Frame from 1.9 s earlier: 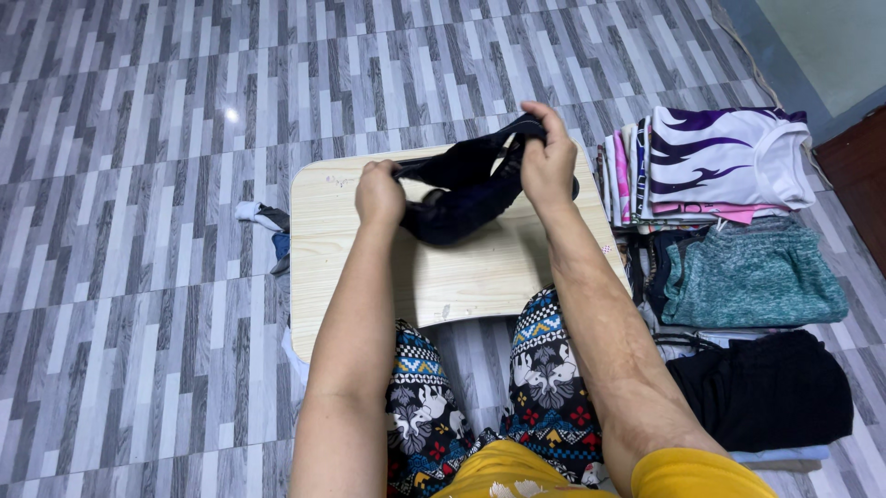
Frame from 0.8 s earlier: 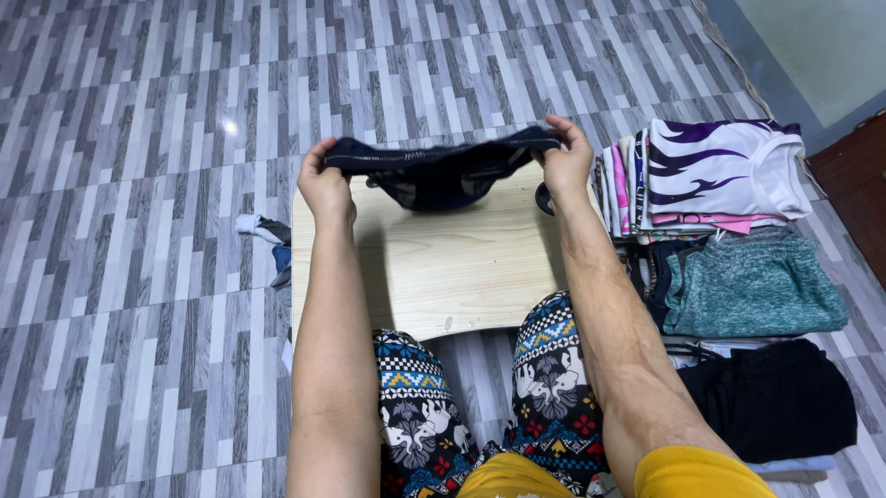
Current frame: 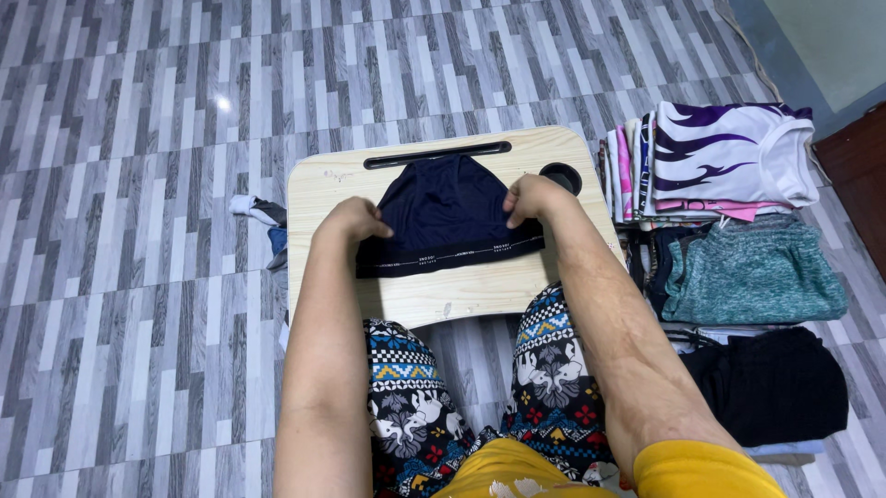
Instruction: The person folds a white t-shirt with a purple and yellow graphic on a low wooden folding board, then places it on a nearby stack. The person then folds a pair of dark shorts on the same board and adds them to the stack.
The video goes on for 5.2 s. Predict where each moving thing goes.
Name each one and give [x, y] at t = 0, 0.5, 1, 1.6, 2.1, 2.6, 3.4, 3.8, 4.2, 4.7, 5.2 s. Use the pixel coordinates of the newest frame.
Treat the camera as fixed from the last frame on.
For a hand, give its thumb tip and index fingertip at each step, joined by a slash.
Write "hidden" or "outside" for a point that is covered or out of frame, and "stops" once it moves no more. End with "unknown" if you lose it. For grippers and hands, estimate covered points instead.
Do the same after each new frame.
dark navy brief-style shorts: [446, 219] [449, 208] [448, 208] [450, 204] [449, 209] [464, 215] [454, 220] stops
left hand: [386, 238]/[378, 223] [442, 276]/[444, 250] [440, 258]/[448, 244] [435, 253]/[440, 246] [427, 248]/[435, 242] [389, 224]/[398, 221] [392, 289]/[404, 270] [381, 269]/[385, 259] [372, 255]/[367, 249] [433, 260]/[440, 251] [439, 252]/[446, 243]
right hand: [513, 229]/[511, 213] [474, 278]/[466, 251] [473, 271]/[466, 249] [473, 245]/[465, 237] [500, 227]/[489, 224] [550, 216]/[542, 210] [545, 252]/[526, 237] [540, 242]/[534, 233] [542, 231]/[542, 220] [519, 241]/[512, 234] [492, 247]/[489, 236]

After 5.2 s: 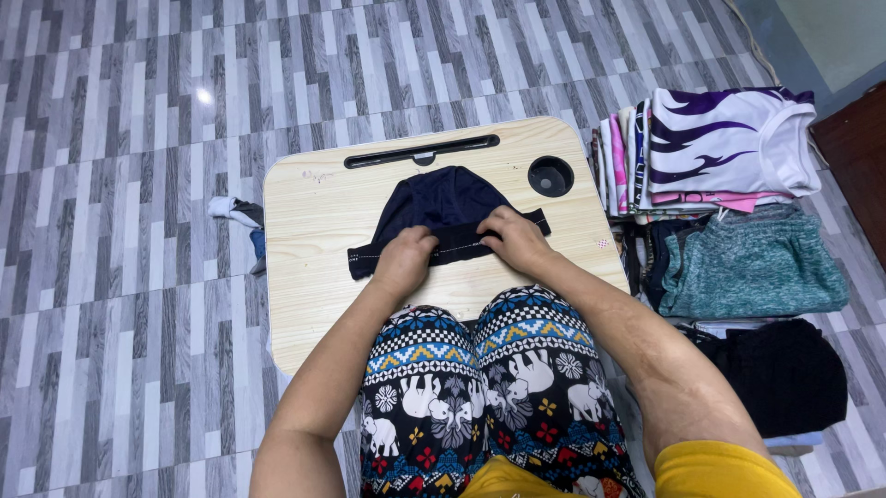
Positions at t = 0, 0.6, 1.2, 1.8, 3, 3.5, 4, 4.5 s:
left hand: [430, 251]/[437, 241] [438, 267]/[435, 232] [408, 256]/[407, 240] [379, 225]/[375, 229] [389, 229]/[374, 227] [452, 248]/[450, 212] stops
right hand: [483, 244]/[480, 233] [479, 259]/[466, 237] [488, 244]/[481, 229] [498, 218]/[498, 213] [489, 215]/[502, 211] [497, 230]/[511, 211] [444, 192]/[453, 167] [441, 166]/[451, 159]

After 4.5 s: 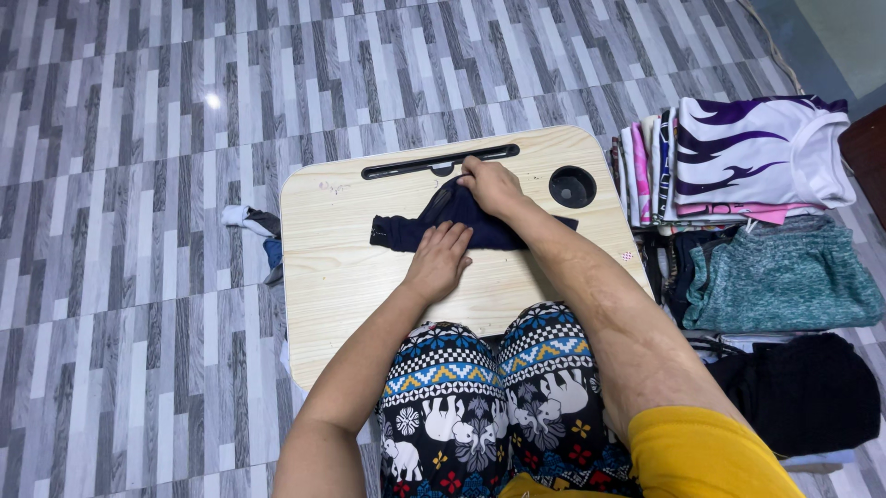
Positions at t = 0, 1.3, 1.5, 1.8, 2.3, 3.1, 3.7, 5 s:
dark navy brief-style shorts: [465, 221] [465, 234] [463, 234] [464, 233] [461, 233] [430, 231] [425, 231] [453, 240]
left hand: [470, 260]/[469, 228] [470, 248]/[468, 219] [486, 269]/[478, 231] [489, 291]/[482, 239] [486, 297]/[478, 244] [469, 288]/[472, 267] [441, 267]/[439, 265] [441, 226]/[440, 216]
right hand: [457, 181]/[467, 174] [470, 279]/[466, 277] [476, 282]/[474, 280] [494, 250]/[487, 237] [512, 228]/[506, 217] [436, 226]/[434, 218] [440, 236]/[425, 222] [447, 222]/[440, 227]

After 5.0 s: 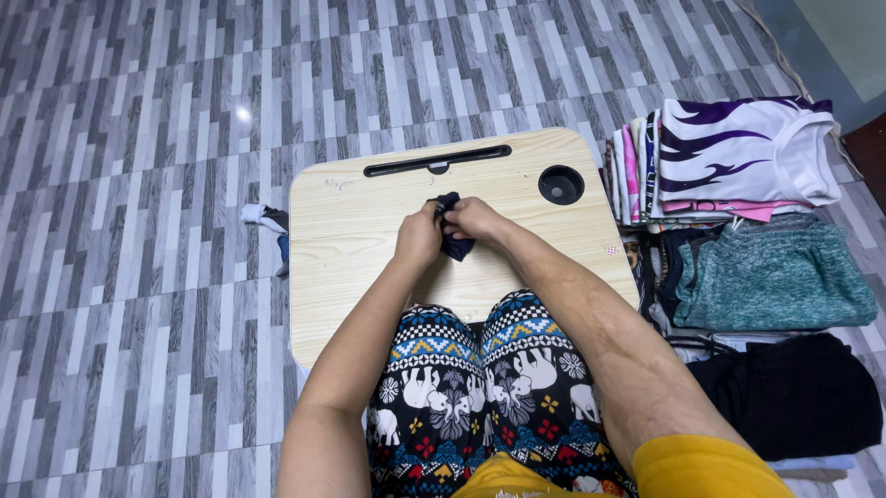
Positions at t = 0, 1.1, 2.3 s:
dark navy brief-style shorts: [451, 230] [463, 232] [426, 168]
left hand: [438, 215]/[438, 205] [450, 250]/[464, 217] [423, 168]/[423, 157]
right hand: [446, 213]/[440, 218] [472, 213]/[472, 207] [433, 209]/[437, 155]

